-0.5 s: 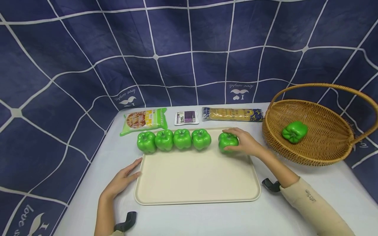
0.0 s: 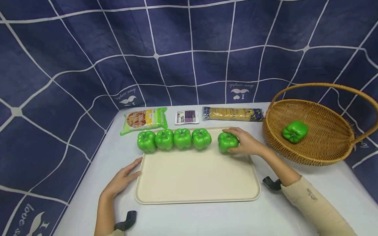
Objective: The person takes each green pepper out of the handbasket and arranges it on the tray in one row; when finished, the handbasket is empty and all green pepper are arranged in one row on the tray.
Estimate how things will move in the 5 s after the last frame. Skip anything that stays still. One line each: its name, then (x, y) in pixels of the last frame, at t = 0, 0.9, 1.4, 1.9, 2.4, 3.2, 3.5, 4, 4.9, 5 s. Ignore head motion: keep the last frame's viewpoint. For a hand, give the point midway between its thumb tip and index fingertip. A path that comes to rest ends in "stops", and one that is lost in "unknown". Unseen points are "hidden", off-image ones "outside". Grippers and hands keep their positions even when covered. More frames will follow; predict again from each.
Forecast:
green bell pepper: (228, 142) (220, 139) stops
right hand: (224, 141) (218, 137) (220, 137) (254, 129) (294, 119) (294, 131) (294, 132) (296, 130) (304, 124) (301, 125)

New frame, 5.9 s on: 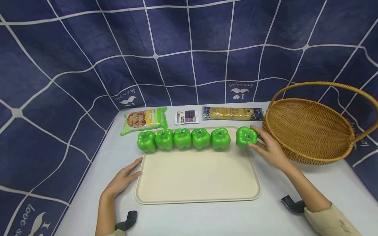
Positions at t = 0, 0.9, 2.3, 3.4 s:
right hand: (250, 136) (243, 135) (242, 138) unknown

